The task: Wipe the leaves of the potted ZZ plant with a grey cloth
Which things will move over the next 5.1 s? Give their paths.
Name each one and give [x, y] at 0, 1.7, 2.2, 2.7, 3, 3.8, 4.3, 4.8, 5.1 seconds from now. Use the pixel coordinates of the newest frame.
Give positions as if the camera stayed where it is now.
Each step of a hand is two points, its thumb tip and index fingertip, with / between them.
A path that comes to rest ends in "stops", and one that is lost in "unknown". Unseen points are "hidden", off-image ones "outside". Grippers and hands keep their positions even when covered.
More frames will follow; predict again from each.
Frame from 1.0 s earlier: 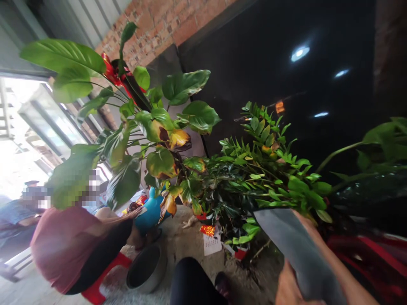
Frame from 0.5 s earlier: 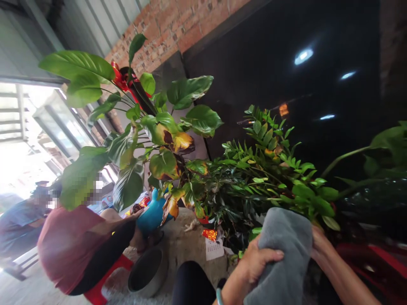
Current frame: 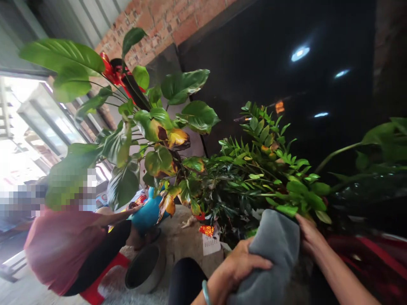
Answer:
grey cloth: [272, 256] [231, 228] [229, 218] [235, 227] [235, 206] [227, 261] [239, 256] [235, 250] [222, 202]
leafy ZZ plant stem: [302, 202] [292, 202] stops
left hand: [268, 256]/[268, 240] [230, 224]/[231, 213] [230, 217]/[229, 206] [240, 225]/[240, 214] [240, 204]/[236, 197] [221, 244]/[218, 242] [233, 239]/[233, 240] [236, 233]/[235, 230] [223, 199]/[219, 192]

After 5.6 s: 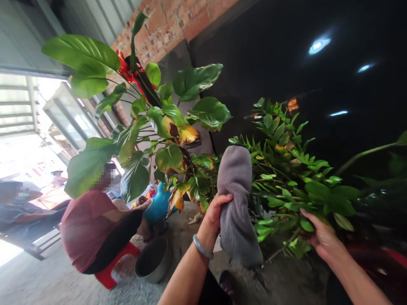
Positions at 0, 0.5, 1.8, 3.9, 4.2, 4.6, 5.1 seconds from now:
grey cloth: [237, 205] [237, 206] [254, 211] [256, 214] [268, 269] [251, 260] [234, 251]
left hand: [233, 198]/[234, 193] [234, 199]/[235, 191] [258, 197]/[255, 196] [251, 206]/[248, 197] [261, 245]/[260, 236] [248, 241]/[248, 236] [224, 223]/[224, 225]

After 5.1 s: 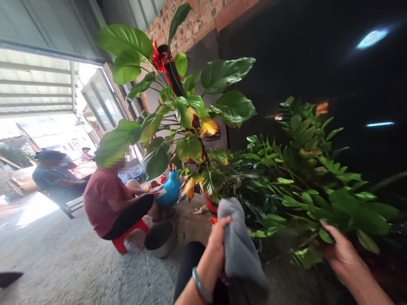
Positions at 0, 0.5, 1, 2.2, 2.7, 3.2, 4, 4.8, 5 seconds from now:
grey cloth: [240, 246] [233, 226] [234, 215] [259, 241] [259, 238] [259, 233] [233, 221] [262, 233] [262, 253]
left hand: [232, 217]/[233, 219] [229, 208]/[232, 212] [234, 204]/[229, 202] [265, 225]/[264, 220] [262, 227]/[262, 221] [261, 221]/[259, 216] [226, 200]/[230, 203] [266, 217]/[265, 214] [261, 253]/[266, 246]

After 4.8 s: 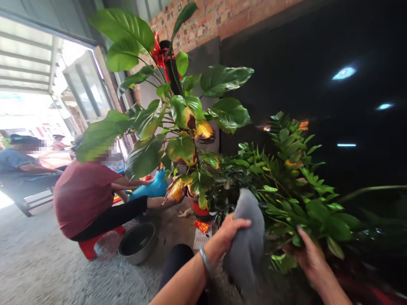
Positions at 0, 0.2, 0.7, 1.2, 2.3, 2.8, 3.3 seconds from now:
grey cloth: [246, 239] [245, 259] [212, 225] [204, 226] [209, 232] [230, 242] [247, 245]
left hand: [251, 223]/[250, 219] [244, 258]/[249, 251] [210, 213]/[209, 211] [202, 213]/[203, 216] [206, 212]/[205, 212] [233, 237]/[237, 233] [225, 219]/[229, 223]
right hand: [291, 228]/[292, 227] [291, 229]/[293, 229] [288, 242]/[295, 246] [265, 262]/[263, 255] [237, 226]/[238, 225] [260, 242]/[246, 242] [244, 230]/[250, 233]

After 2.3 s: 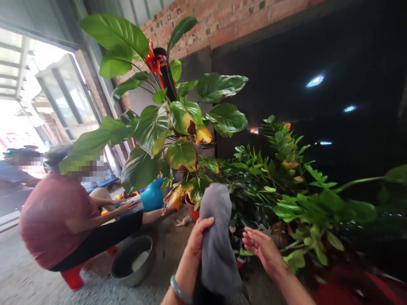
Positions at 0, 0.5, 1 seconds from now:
grey cloth: [218, 241] [241, 248] [258, 249]
left hand: [212, 220]/[211, 220] [244, 243]/[246, 238] [232, 224]/[235, 228]
right hand: [245, 231]/[244, 229] [269, 244]/[254, 246] [254, 234]/[258, 236]

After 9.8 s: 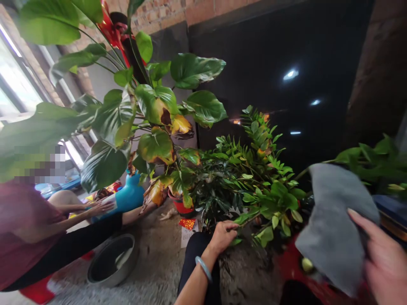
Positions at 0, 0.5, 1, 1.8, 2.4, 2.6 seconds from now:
grey cloth: [338, 225] [299, 244] [238, 252] [221, 249] [207, 242] [200, 201]
leafy ZZ plant stem: [276, 205] [274, 203] [278, 201] [281, 198] stops
left hand: [234, 234]/[242, 229] [235, 235]/[241, 231] [234, 233]/[232, 236] [219, 231]/[214, 222] [208, 229]/[205, 212] [201, 190]/[190, 176]
right hand: [327, 208]/[324, 204] [306, 228]/[310, 227] [240, 247]/[238, 246] [271, 239]/[270, 240] [268, 221]/[267, 218] [268, 219]/[264, 215]

